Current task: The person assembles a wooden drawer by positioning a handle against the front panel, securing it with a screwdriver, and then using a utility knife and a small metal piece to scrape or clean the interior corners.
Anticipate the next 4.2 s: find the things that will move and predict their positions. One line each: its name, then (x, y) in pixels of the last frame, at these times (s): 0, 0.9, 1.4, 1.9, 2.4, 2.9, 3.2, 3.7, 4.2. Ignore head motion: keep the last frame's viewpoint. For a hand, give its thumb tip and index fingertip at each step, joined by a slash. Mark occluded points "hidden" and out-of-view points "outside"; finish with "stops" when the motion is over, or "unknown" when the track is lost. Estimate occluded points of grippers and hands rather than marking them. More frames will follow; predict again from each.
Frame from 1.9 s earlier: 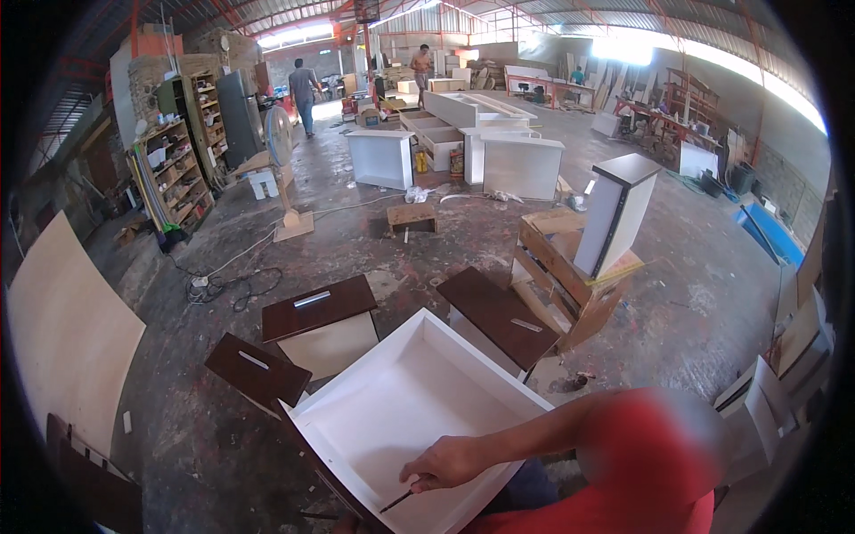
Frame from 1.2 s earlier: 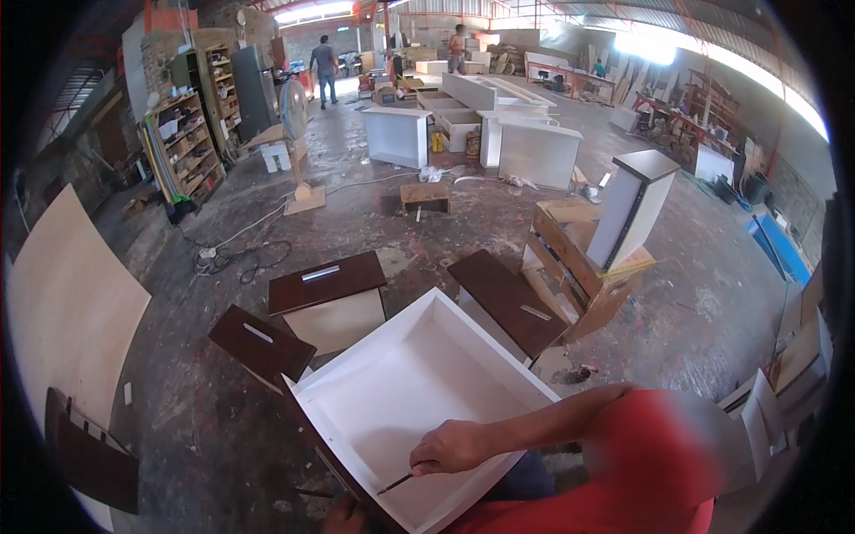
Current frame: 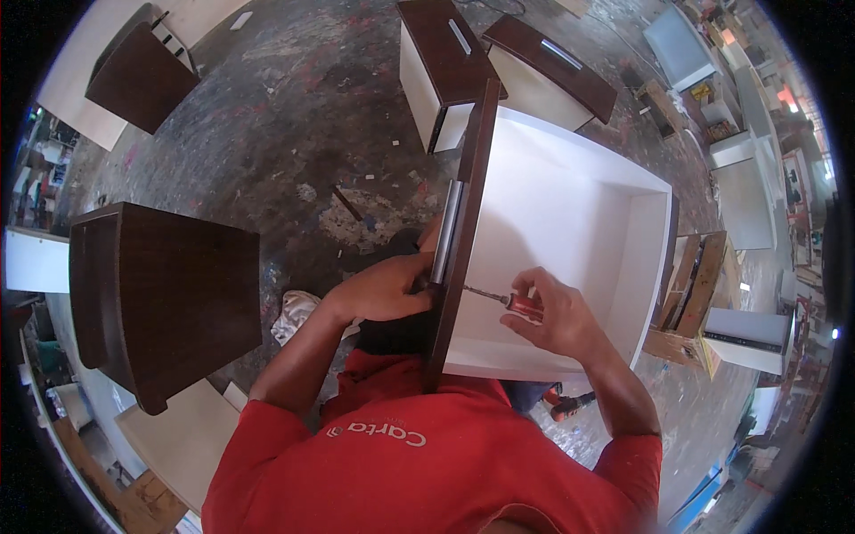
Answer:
red-handled screwdriver: (510, 302) (536, 305) (526, 305) (535, 312) (539, 320) (545, 307) stops
left hand: (431, 298)/(445, 264) (507, 313)/(509, 290) (505, 309)/(498, 297) (508, 314)/(507, 299) (516, 320)/(515, 306) stops
right hand: (508, 310)/(518, 295) (551, 289)/(553, 268) (551, 320)/(550, 297) (562, 313)/(554, 302) (564, 310)/(552, 333) (567, 316)/(560, 302) (574, 303)/(557, 325) (564, 316)/(557, 305) (561, 311)/(553, 304)

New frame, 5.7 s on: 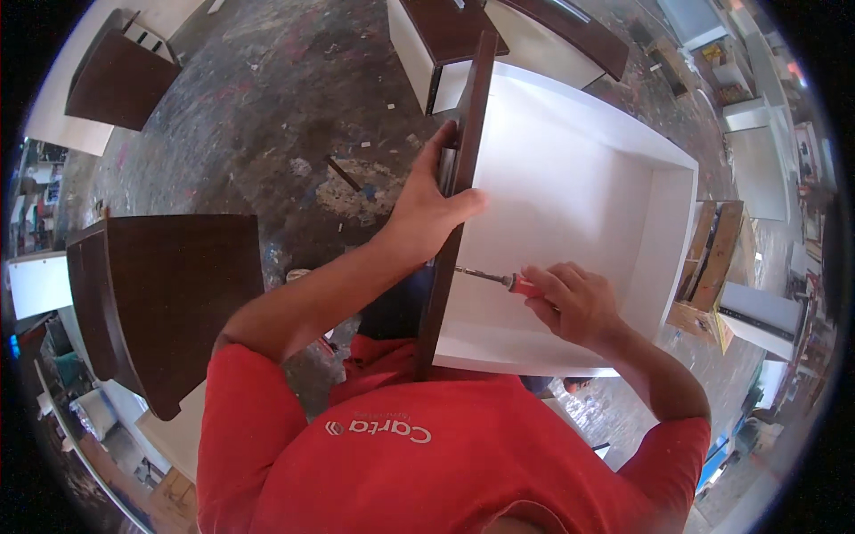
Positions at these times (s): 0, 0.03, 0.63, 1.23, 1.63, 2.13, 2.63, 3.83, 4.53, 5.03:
white drawer with dark brown front: (564, 224) (565, 223) (564, 226) (558, 230) (558, 227) (554, 229) (547, 236) (550, 251) (549, 249) (557, 237)
red-handled screwdriver: (516, 283) (515, 283) (515, 286) (519, 286) (522, 286) (521, 291) (509, 295) (529, 182) stops
left hand: (490, 192)/(451, 130) (488, 193)/(450, 130) (486, 203)/(454, 134) (492, 202)/(457, 132) (495, 203)/(454, 129) (498, 203)/(452, 127) (494, 209)/(453, 125) (466, 206)/(440, 127) (468, 204)/(444, 126) (476, 202)/(452, 125)
right hand: (529, 297)/(528, 266) (529, 297)/(528, 267) (529, 298)/(526, 273) (527, 302)/(523, 269) (535, 299)/(529, 272) (530, 305)/(524, 282) (519, 299)/(513, 294) (540, 205)/(539, 174) stops

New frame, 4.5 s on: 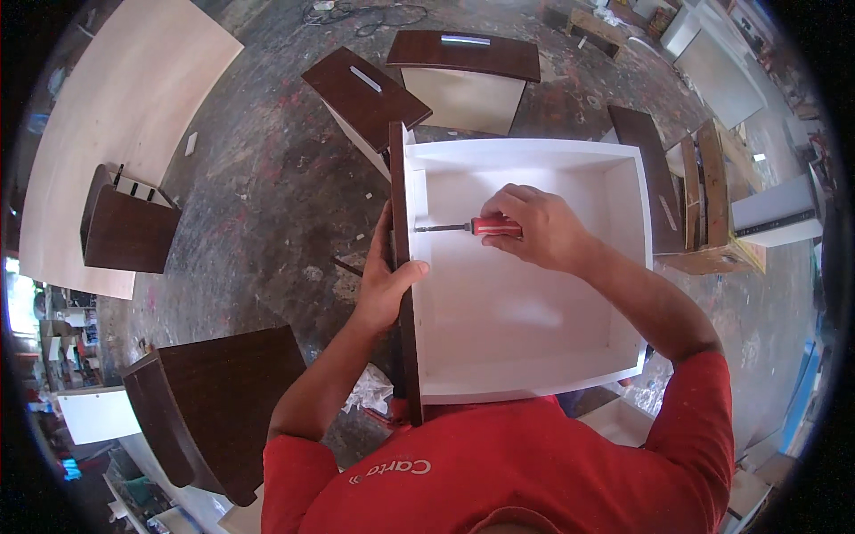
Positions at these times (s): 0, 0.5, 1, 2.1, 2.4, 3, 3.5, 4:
red-handled screwdriver: (476, 227) (483, 225) (499, 215) stops
left hand: (428, 264)/(395, 207) (438, 259)/(402, 203) (475, 241)/(478, 188) (485, 224)/(469, 206) (493, 226)/(477, 209) (496, 222)/(478, 210) (499, 214)/(482, 205) (495, 226)/(480, 211)
right hand: (495, 238)/(489, 211) (494, 236)/(492, 214) (508, 215)/(504, 185) (527, 207)/(522, 196) (519, 201)/(524, 221) (519, 199)/(524, 211) (520, 201)/(520, 198) (522, 195)/(527, 216)

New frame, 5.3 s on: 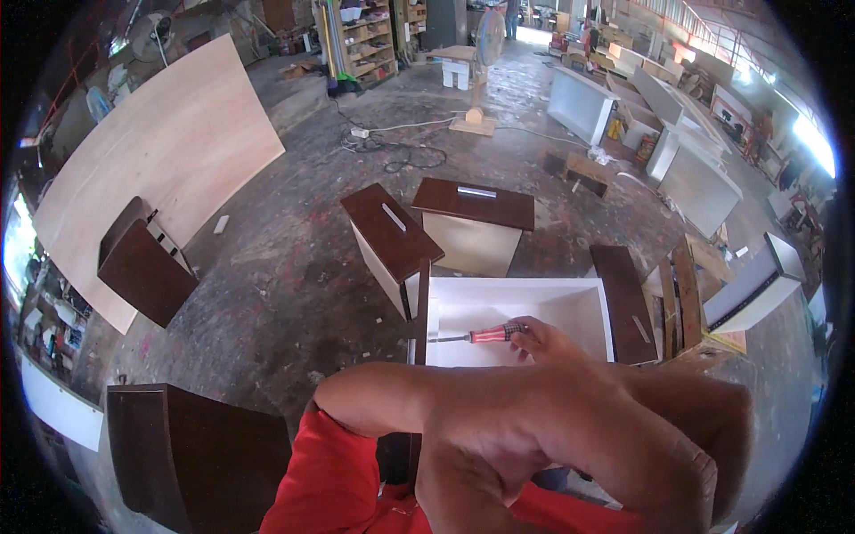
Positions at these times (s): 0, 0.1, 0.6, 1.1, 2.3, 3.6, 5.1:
white drawer with dark brown front: (514, 334) (514, 334) (514, 334) (514, 334) (506, 368) (508, 369) (495, 363)
red-handled screwdriver: (481, 335) (482, 335) (481, 335) (505, 339) (497, 347) (491, 350) (486, 346)
silver metal drawer handle: hidden hidden hidden (414, 371) (423, 368) (424, 362) (414, 391)
left hand: outside outside outside (498, 353)/(499, 335) (446, 368)/(430, 322) (445, 372)/(425, 324) (408, 317)/(411, 292)
right hand: (513, 335)/(513, 328) (515, 335)/(515, 327) (516, 336)/(518, 326) (525, 327)/(523, 344) (527, 336)/(532, 349) (508, 359)/(494, 342) (509, 356)/(490, 335)

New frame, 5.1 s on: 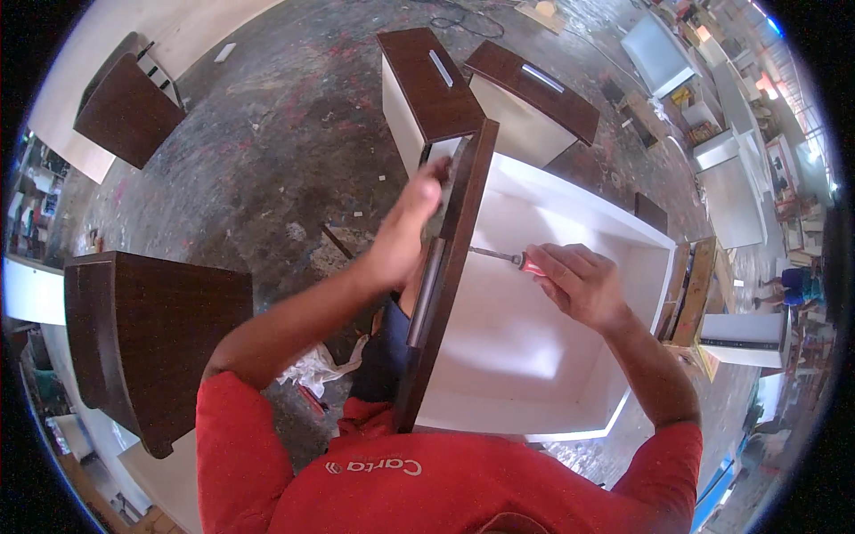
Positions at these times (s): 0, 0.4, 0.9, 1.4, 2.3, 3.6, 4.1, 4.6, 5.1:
white drawer with dark brown front: (545, 296) (541, 299) (538, 302) (529, 305) (526, 301) (536, 302) (520, 312) (512, 312) (531, 303)
red-handled screwdriver: (522, 260) (527, 268) (524, 268) (528, 265) (527, 263) (538, 272) (548, 274) (541, 271) (540, 264)
silver metal drawer handle: (426, 292) (430, 294) (425, 299) (424, 306) (424, 309) (438, 307) (436, 313) (428, 316) (435, 309)
left hand: (452, 196)/(453, 162) (456, 152)/(487, 123) (461, 157)/(475, 121) (471, 155)/(481, 120) (462, 154)/(479, 123) (478, 152)/(501, 128) (484, 152)/(503, 123) (477, 152)/(494, 120) (471, 150)/(492, 120)
right hand: (542, 280)/(536, 251) (537, 288)/(535, 260) (533, 283)/(532, 260) (530, 282)/(532, 251) (533, 277)/(534, 256) (542, 290)/(543, 257) (550, 288)/(551, 260) (541, 284)/(546, 259) (549, 282)/(546, 246)

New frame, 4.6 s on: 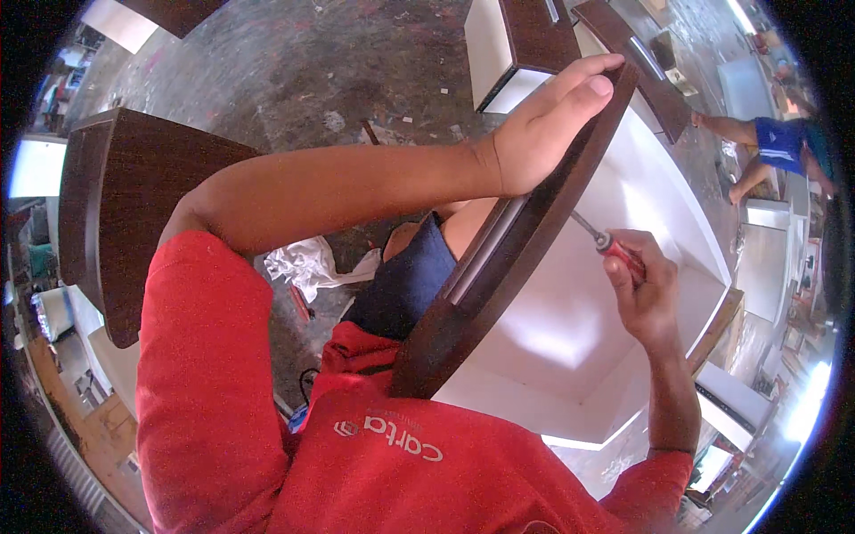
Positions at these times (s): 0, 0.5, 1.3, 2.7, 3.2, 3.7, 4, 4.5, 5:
white drawer with dark brown front: (581, 280) (598, 279) (595, 289) (584, 285) (590, 285) (574, 292) (577, 289) (580, 276) (582, 274)
red-handled screwdriver: (608, 244) (609, 236) (605, 239) (602, 241) (605, 238) (606, 241) (604, 239) (673, 298) (659, 289)
left hand: (603, 81)/(618, 62) (594, 76)/(616, 60) (594, 84)/(614, 67) (587, 61)/(601, 53) (592, 77)/(611, 61) (587, 78)/(606, 54) (580, 77)/(603, 59) (500, 212)/(488, 205) (497, 226)/(474, 234)
right hand: (604, 258)/(615, 234) (609, 259)/(625, 219) (607, 263)/(622, 230) (602, 258)/(606, 232) (605, 258)/(618, 222) (595, 258)/(606, 226) (600, 254)/(602, 233) (653, 311)/(673, 280) (646, 307)/(662, 282)

